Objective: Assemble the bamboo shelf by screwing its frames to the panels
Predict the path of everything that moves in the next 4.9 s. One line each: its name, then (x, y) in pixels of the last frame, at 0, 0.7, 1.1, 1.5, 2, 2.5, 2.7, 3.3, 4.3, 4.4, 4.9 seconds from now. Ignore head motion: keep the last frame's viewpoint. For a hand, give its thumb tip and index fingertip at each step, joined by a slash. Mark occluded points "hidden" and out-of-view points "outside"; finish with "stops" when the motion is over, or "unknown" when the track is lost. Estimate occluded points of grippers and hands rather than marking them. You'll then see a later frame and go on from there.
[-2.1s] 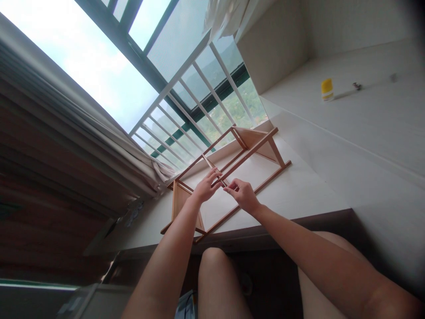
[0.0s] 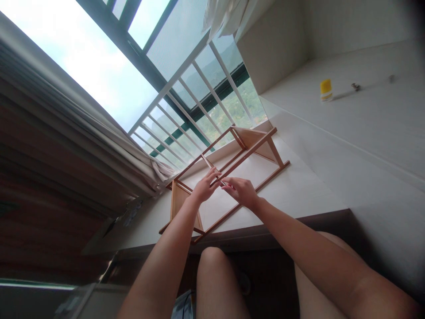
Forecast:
right hand: (224, 188)/(222, 183) (222, 187)/(230, 192) (221, 187)/(226, 198) (224, 189)/(229, 196) (225, 193)/(226, 189) (225, 193)/(221, 185) (224, 192)/(222, 188) (223, 190)/(226, 188) stops

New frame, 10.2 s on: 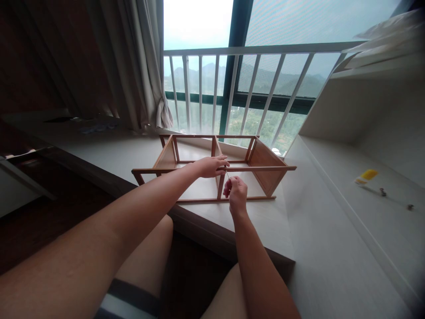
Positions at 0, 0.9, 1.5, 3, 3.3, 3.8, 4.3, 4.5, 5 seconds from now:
right hand: (231, 179)/(230, 186) (228, 178)/(227, 186) (232, 177)/(226, 182) (228, 178)/(232, 189) (229, 176)/(228, 188) (232, 173)/(225, 186) (230, 179)/(232, 175) (227, 181)/(230, 177) (226, 180)/(225, 181)

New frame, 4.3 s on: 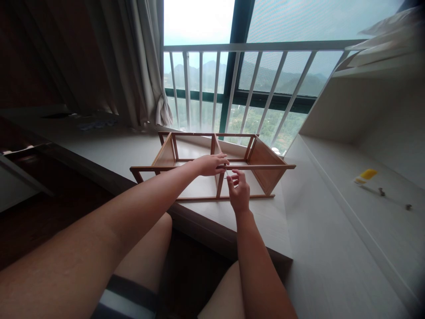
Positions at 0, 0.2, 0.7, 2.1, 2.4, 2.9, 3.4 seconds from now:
right hand: (229, 177)/(232, 174) (226, 180)/(229, 175) (225, 178)/(224, 179) (229, 178)/(224, 178) (232, 178)/(228, 176) (233, 179)/(229, 178) (230, 181)/(227, 180)

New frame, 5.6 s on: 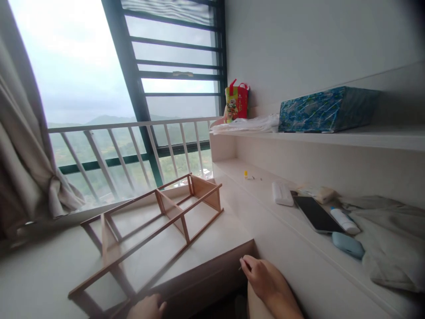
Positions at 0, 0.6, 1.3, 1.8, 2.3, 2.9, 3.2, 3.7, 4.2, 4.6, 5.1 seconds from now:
small metal hex key: (240, 268) (235, 300) (199, 264) (186, 216) (188, 214) (187, 214) (187, 216) stops
left hand: (160, 304)/(160, 308) (167, 300)/(166, 309) (189, 233)/(189, 229) (187, 223)/(191, 222) (187, 223)/(191, 224) stops
right hand: (241, 260)/(244, 271) (234, 288)/(241, 305) (200, 254)/(205, 267) (189, 213)/(191, 222) (192, 212)/(191, 220) (191, 212)/(190, 219) (189, 217)/(188, 225) (188, 217)/(192, 224) (189, 221)/(195, 227) (190, 217)/(193, 229) (189, 218)/(192, 231)

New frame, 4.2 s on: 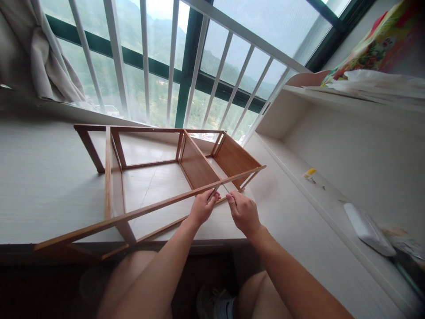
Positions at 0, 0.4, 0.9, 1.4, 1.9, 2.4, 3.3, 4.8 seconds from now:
small metal hex key: (226, 190) (226, 189) (226, 191) (287, 197) hidden hidden hidden hidden
small dark screw: hidden hidden hidden hidden hidden (316, 180) (333, 173) (204, 212)
left hand: (219, 195)/(220, 198) (218, 196)/(219, 198) (216, 196)/(219, 199) (217, 198)/(217, 196) (216, 199)/(216, 195) (216, 199)/(217, 194) (210, 202)/(211, 200) (198, 214)/(202, 212)
right hand: (229, 197)/(230, 205) (233, 193)/(230, 209) (232, 193)/(230, 211) (290, 187)/(282, 184) (326, 177)/(326, 181) (315, 182)/(317, 182) (339, 174)/(336, 175) (207, 215)/(205, 214)

